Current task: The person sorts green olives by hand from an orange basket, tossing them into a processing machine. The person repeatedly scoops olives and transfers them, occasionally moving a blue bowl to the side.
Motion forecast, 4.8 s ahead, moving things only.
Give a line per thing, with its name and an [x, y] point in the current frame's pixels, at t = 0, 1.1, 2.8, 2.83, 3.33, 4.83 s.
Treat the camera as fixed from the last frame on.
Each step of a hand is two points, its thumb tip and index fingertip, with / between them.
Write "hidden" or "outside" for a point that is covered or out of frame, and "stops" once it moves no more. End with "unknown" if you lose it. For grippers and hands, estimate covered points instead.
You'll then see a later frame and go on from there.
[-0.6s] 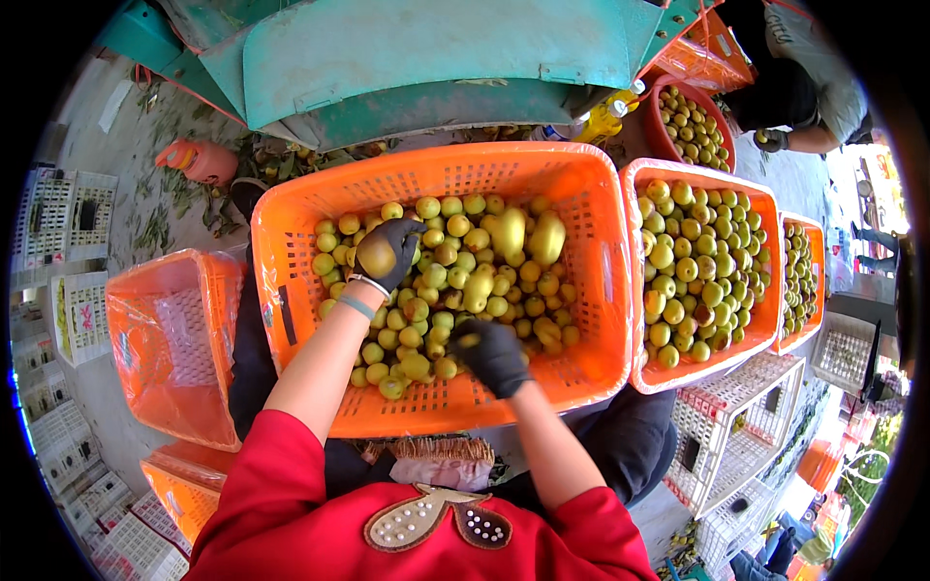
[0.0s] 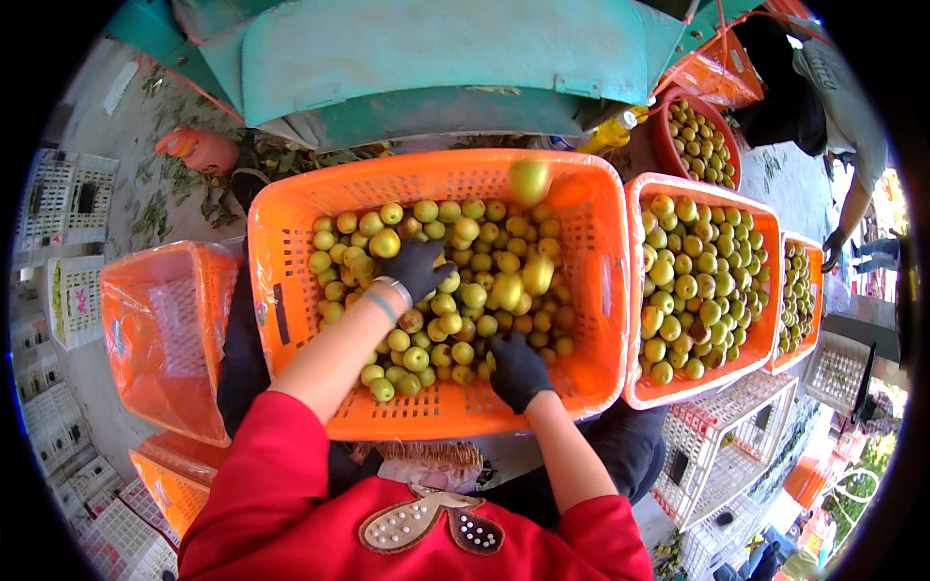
handful of green olives: [494, 359] [529, 341] [625, 519] [626, 513] hidden hidden
left hand: [450, 272]/[437, 260] [414, 297]/[401, 282] [621, 532]/[631, 508] [618, 532]/[629, 507] [483, 341]/[489, 305] [432, 391]/[423, 369]
right hand: [496, 368]/[493, 343] [524, 305]/[538, 289] [649, 473]/[636, 459] [641, 471]/[628, 459] [602, 371]/[609, 343] [527, 267]/[529, 243]

